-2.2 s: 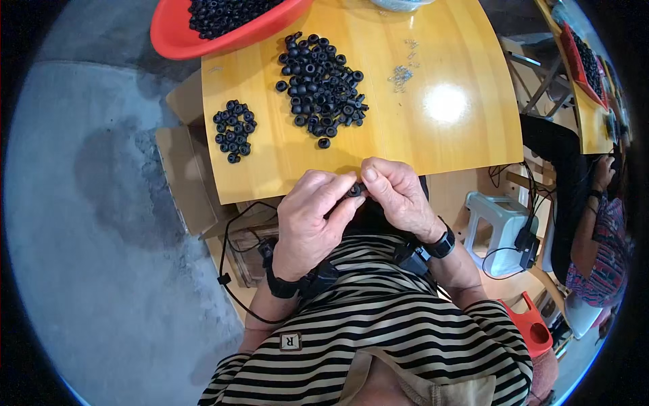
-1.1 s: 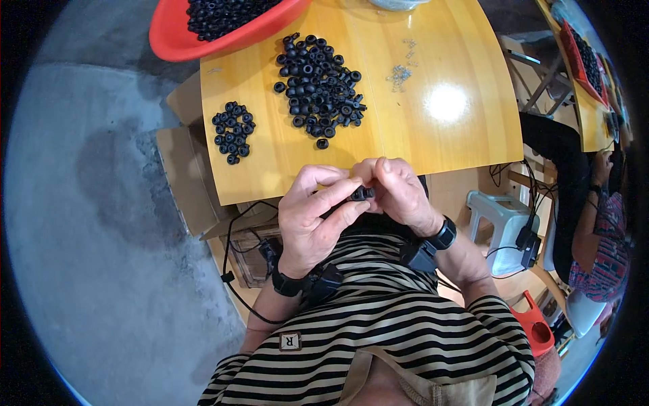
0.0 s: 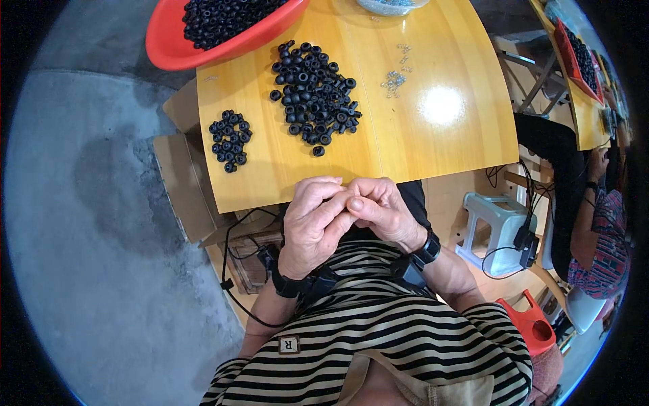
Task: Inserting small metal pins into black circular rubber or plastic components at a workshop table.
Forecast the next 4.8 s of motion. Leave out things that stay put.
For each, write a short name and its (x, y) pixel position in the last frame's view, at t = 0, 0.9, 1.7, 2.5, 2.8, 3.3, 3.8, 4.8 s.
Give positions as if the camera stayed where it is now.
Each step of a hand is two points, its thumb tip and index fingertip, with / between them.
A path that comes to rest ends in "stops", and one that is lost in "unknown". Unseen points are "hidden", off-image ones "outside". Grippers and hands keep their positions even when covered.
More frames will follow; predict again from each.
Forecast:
black round plastic cap: hidden (344, 194) (342, 197) (352, 204) (354, 209) (353, 211) (348, 205) (339, 193)
left hand: (355, 210)/(353, 193) (344, 202)/(339, 183) (348, 210)/(344, 191) (353, 211)/(351, 192) (361, 218)/(354, 193) (359, 221)/(357, 196) (357, 220)/(356, 203) (346, 198)/(341, 179)
right hand: (352, 200)/(353, 215) (349, 184)/(353, 191) (344, 198)/(361, 196) (363, 174)/(347, 202) (365, 185)/(340, 211) (367, 205)/(346, 215) (350, 211)/(356, 222) (345, 187)/(351, 192)

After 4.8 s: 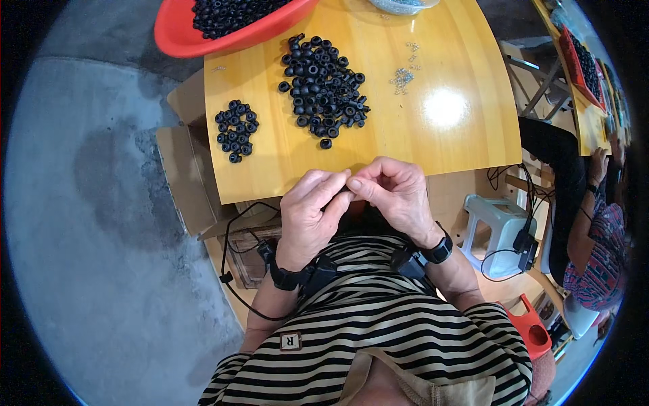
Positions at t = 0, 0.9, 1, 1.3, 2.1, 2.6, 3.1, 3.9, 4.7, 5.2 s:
black round plastic cap: (346, 188) (349, 183) (348, 183) (350, 185) (349, 186) (356, 189) (358, 190) (356, 188) (355, 189) (362, 197)
small black plastic insert: hidden (359, 182) (359, 182) (360, 184) (371, 179) (371, 185) (369, 186) (366, 187) (365, 188) (369, 197)
left hand: (352, 193)/(348, 173) (348, 197)/(342, 171) (348, 197)/(343, 171) (351, 197)/(346, 172) (352, 204)/(347, 175) (358, 206)/(353, 177) (359, 204)/(354, 179) (357, 200)/(355, 175) (357, 201)/(355, 176) (360, 208)/(362, 185)
right hand: (352, 181)/(357, 187) (360, 192)/(355, 175) (360, 193)/(355, 176) (362, 193)/(358, 176) (377, 187)/(374, 171) (373, 194)/(372, 178) (370, 194)/(369, 179) (368, 197)/(367, 182) (369, 193)/(367, 183) (372, 200)/(370, 186)

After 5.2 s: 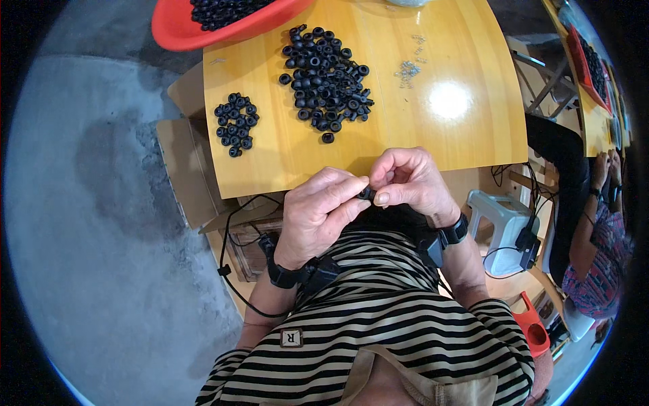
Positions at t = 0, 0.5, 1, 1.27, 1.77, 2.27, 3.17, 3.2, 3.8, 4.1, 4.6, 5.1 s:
black round plastic cap: (365, 193) (373, 200) hidden hidden hidden hidden hidden hidden hidden hidden hidden (360, 276)
small black plastic insert: (372, 194) hidden hidden hidden hidden hidden hidden hidden hidden hidden hidden (379, 280)
left hand: (363, 205)/(365, 181) (377, 216)/(376, 189) (377, 210)/(377, 192) (378, 210)/(377, 194) (376, 207)/(377, 189) (372, 206)/(372, 191) (372, 213)/(373, 197) (371, 213)/(373, 197) (368, 213)/(371, 195) (361, 205)/(367, 186) (366, 206)/(366, 187) (360, 283)/(358, 268)
right hand: (375, 197)/(373, 182) (379, 205)/(367, 192) (374, 204)/(376, 205) (373, 207)/(368, 204) (366, 206)/(363, 200) (357, 205)/(351, 195) (361, 212)/(352, 203) (360, 211)/(352, 202) (362, 208)/(352, 202) (359, 198)/(356, 201) (369, 193)/(370, 190) (389, 280)/(375, 271)

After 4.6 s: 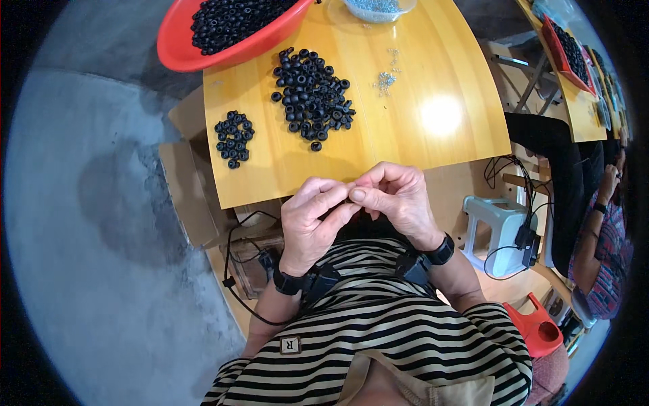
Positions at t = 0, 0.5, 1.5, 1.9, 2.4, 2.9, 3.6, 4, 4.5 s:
black round plastic cap: hidden (351, 268) (362, 292) (364, 286) (368, 281) (368, 277) stops
small black plastic insert: hidden (370, 269) (382, 286) (378, 279) (385, 279) (383, 278) (377, 275) stops
left hand: (354, 205)/(352, 185) (353, 276)/(348, 259) (363, 299)/(362, 287) (365, 294)/(365, 281) (369, 289)/(369, 276) (367, 285)/(369, 271) (367, 281)/(370, 270) stops
right hand: (354, 190)/(356, 188) (379, 268)/(365, 260) (388, 290)/(384, 279) (382, 285)/(381, 272) (387, 284)/(386, 275) (384, 284)/(384, 274) (378, 280)/(379, 271) stops

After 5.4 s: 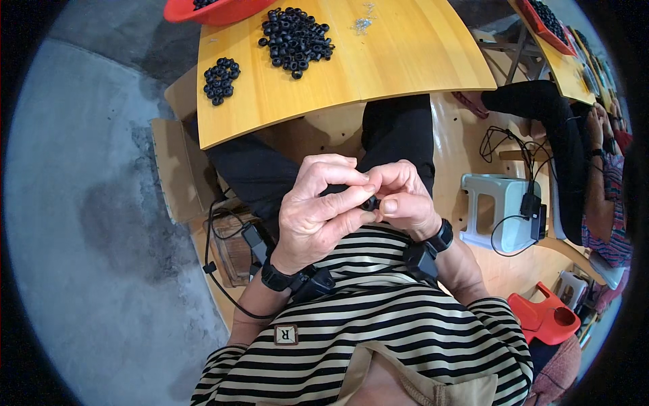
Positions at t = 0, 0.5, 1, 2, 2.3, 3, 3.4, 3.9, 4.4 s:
left hand: (372, 219)/(376, 189) (366, 207)/(367, 190) (365, 204)/(367, 187) (361, 199)/(364, 181) (361, 207)/(362, 190) (352, 206)/(357, 188) (356, 199)/(359, 182) (357, 200)/(358, 178) (349, 196)/(352, 173)
right hand: (381, 203)/(368, 200) (363, 198)/(363, 203) (352, 204)/(338, 192) (347, 195)/(339, 190) (347, 200)/(341, 201) (347, 197)/(347, 204) (356, 192)/(349, 200) (358, 187)/(348, 196) (356, 186)/(357, 180)

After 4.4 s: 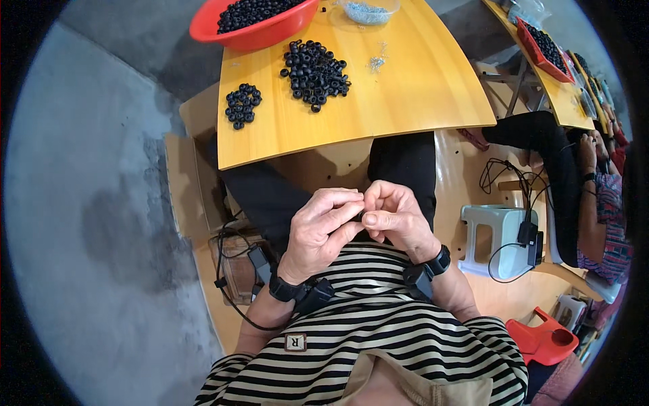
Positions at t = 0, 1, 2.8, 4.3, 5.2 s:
black round plastic cap: hidden (359, 214) (364, 222) hidden (263, 157)
left hand: (359, 223)/(363, 203) (360, 223)/(358, 202) (371, 232)/(368, 208) (363, 228)/(364, 212) (269, 161)/(259, 152)
right hand: (366, 214)/(367, 209) (370, 206)/(367, 212) (370, 206)/(357, 224) (356, 221)/(364, 227) (359, 182)/(359, 200)

